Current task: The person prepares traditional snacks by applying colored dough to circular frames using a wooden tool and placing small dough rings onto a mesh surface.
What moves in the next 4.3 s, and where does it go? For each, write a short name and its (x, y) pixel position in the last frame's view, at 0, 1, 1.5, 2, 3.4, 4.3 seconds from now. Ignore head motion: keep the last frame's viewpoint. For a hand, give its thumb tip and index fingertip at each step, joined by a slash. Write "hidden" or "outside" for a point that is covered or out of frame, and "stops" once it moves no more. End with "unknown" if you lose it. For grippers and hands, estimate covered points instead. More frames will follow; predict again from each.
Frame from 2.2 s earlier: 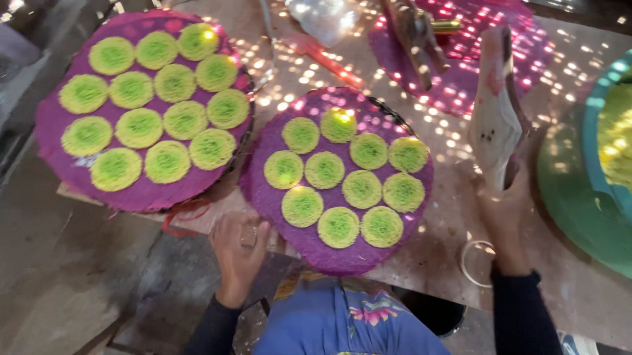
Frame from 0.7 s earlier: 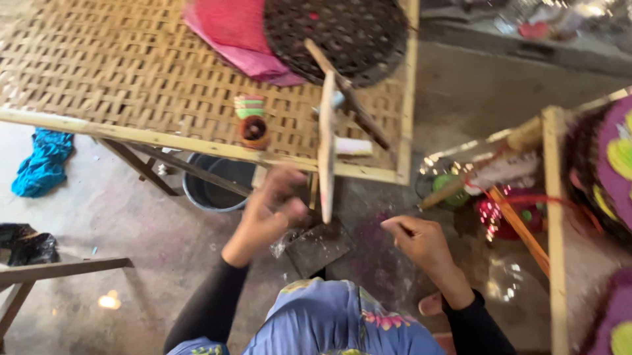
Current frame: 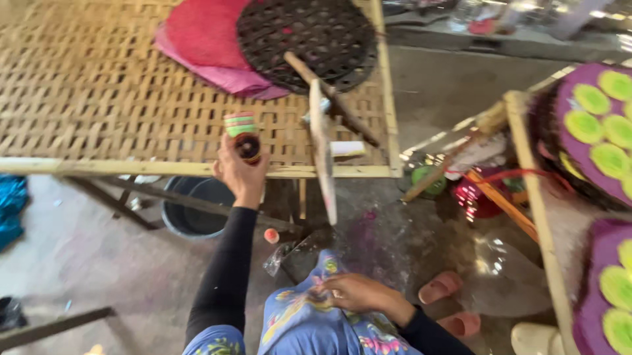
dark brown plastic cup: (247, 148) (436, 327) (594, 322) outside outside outside
yellow plastic cup: hidden hidden (559, 313) (605, 242) outside outside
left hand: (266, 152)/(227, 134) (432, 348)/(466, 302) (408, 278)/(410, 253) (550, 264)/(559, 249) (573, 256)/(581, 253) (576, 268)/(585, 264)
right hand: (330, 304)/(319, 291) (447, 318)/(438, 302) (607, 323)/(605, 301) outside outside outside

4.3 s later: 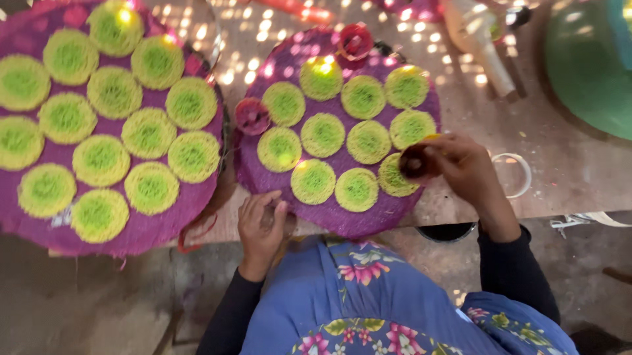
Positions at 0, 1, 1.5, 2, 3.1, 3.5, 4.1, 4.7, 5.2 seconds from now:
dark brown plastic cup: (416, 163) (335, 190) stops
yellow plastic cup: (432, 141) (219, 181) (125, 199) stops
purple-lined tray with fourteen dough rounds: (99, 128) (99, 128) (103, 102) (75, 99) outside outside stops
purple-lined tray with eleven dough rounds: (341, 136) (341, 136) (341, 136) (341, 136) (341, 136) (341, 136) (352, 117) (362, 89) (135, 90)
left hand: (284, 201)/(279, 192) (21, 244)/outside (35, 205)/(46, 200) outside (284, 192)/(264, 175) (286, 193)/(259, 179) (284, 164)/(272, 168) (245, 159)/(227, 150) outside/(12, 163)
right hand: (427, 153)/(422, 144) (219, 74)/(218, 65) (195, 37)/(196, 39) (198, 21)/(191, 21) outside (409, 26)/(410, 23) (417, 27)/(417, 43) (467, 24)/(453, 22) outside

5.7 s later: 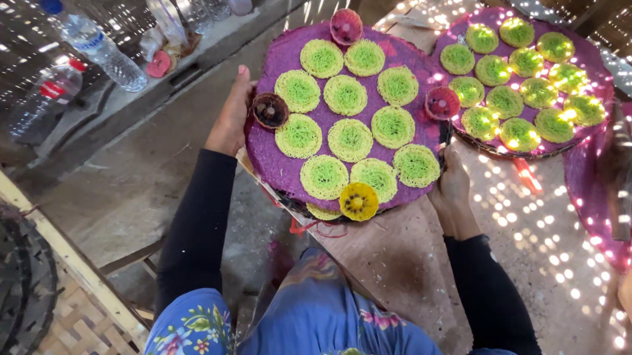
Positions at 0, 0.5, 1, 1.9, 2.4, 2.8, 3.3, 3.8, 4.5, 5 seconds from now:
black woven lattice tray: (15, 281) (15, 281) (15, 281) outside outside (163, 264) (476, 214) (500, 292) (488, 274) (482, 278)
left hand: (241, 66)/(279, 83) (257, 77)/(270, 87) (163, 108)/(168, 107) (54, 227)/outside (54, 216)/outside unknown
right hand: (451, 145)/(440, 149) (443, 157)/(433, 163) (454, 167)/(448, 169) (440, 199)/(438, 194) (478, 221)/(476, 218) (491, 252)/(487, 241) outside/(611, 342) outside outside outside

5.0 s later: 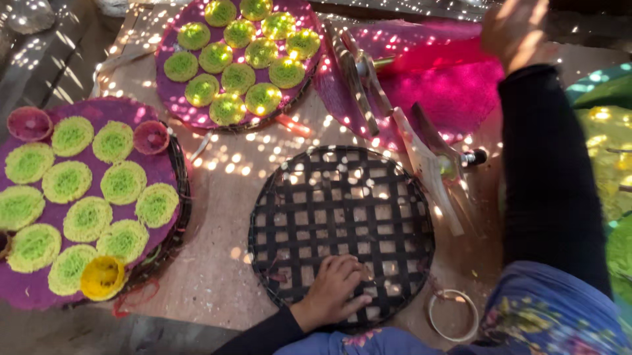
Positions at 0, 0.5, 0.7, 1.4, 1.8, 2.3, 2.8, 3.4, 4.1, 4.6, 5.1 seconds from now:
black woven lattice tray: (342, 237) (325, 242) (327, 249) (331, 230) stops
round pink mesh sheet: (444, 64) (374, 142) (342, 192) (331, 224) stops
white plastic ring mold: (453, 316) (453, 316) (453, 316) (453, 316) (452, 338) (306, 272) (290, 263) stops
dark wooden press handle with plunger: (351, 77) (351, 77) (351, 77) (351, 77) (351, 77) (351, 77) (329, 69) (298, 201) (248, 266) (246, 270) (260, 264)
wooden press handle with brass barrel: (370, 69) (370, 69) (370, 69) hidden hidden hidden (348, 64) (290, 207) (247, 279) (242, 279) (258, 275)
left hand: (367, 304)/(363, 279) (280, 290)/(269, 276) (252, 295)/(238, 283) (253, 243)/(231, 224) (255, 225)/(241, 225) (251, 258)/(241, 245) (234, 248)/(229, 241) (153, 172)/(183, 127) (144, 206)/(182, 225) (147, 211)/(178, 232) (176, 207)/(198, 226)
right hand: (454, 52)/(450, 50) (361, 220)/(352, 213) (336, 282)/(324, 274) (403, 335)/(409, 318) outside (321, 289)/(319, 269) (335, 91)/(354, 75) (336, 265)/(337, 236) (318, 266)/(326, 299) (306, 275)/(326, 293) (314, 272)/(347, 291)

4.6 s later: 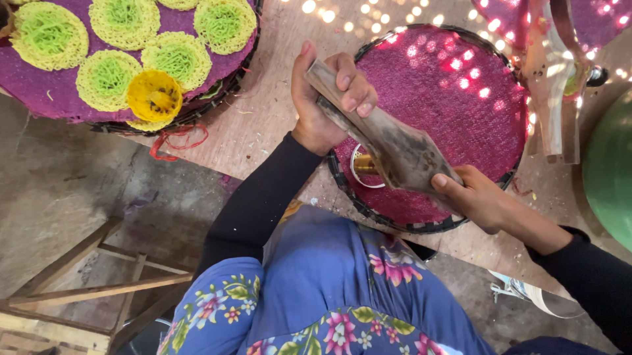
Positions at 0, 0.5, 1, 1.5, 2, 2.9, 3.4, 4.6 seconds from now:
white plastic ring mold: (372, 165) (372, 165) (372, 165) (372, 165) (372, 165) (415, 200) (508, 224) (508, 224)
dark wooden press handle with plunger: (407, 153) (427, 150) (403, 147) (456, 147) (427, 134) (412, 130) outside outside
wooden press handle with brass barrel: (378, 163) (396, 163) (375, 153) (410, 142) (385, 140) (368, 138) (528, 209) (566, 267)
left hand: (300, 43)/(335, 85) (326, 51)/(350, 86) (289, 48)/(314, 84) (335, 38)/(383, 60) (410, 150)/(406, 125) (385, 137)/(378, 112) (481, 222)/(504, 198) (494, 237)/(507, 213)
right hand: (435, 177)/(438, 201) (451, 177)/(470, 204) (418, 177)/(441, 191) (450, 172)/(464, 177) (454, 163)/(424, 149) (408, 229)/(445, 174) (625, 231)/(610, 219) outside

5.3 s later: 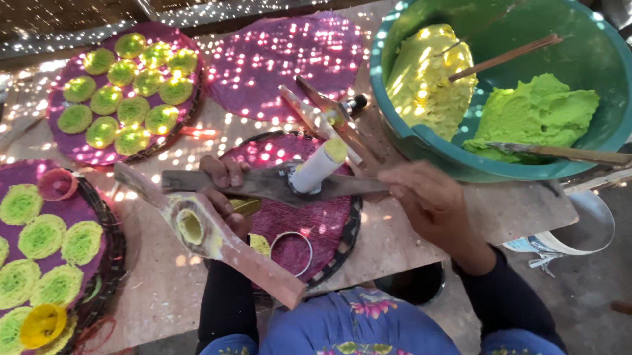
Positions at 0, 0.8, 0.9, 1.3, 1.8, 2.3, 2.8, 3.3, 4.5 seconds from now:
dark wooden press handle with plunger: (291, 183) (315, 204) (315, 204) (316, 209) (238, 159) (214, 180) (211, 174) (235, 141) (258, 146)
wooden press handle with brass barrel: (192, 226) (214, 237) (213, 238) (212, 230) (173, 244) (214, 246) (214, 239) (283, 165) (303, 147)
wooden dough spatula: (504, 58) (504, 58) (504, 58) (504, 58) (505, 70) (506, 43) (462, 64) (508, 91) (380, 198)
left hand: (236, 230)/(229, 210) (265, 240)/(250, 231) (265, 241)/(250, 233) (262, 235)/(250, 228) (192, 248)/(192, 214) (198, 263)/(205, 221) (235, 262)/(219, 221) (290, 158)/(255, 141) (331, 157)/(321, 149)
right hand: (390, 193)/(385, 184) (380, 188)/(363, 175) (382, 188)/(364, 176) (383, 190)/(362, 197) (481, 75)/(484, 71) (464, 47)/(469, 55) (436, 67)/(438, 69) (476, 94)/(488, 86) (380, 201)/(382, 187)

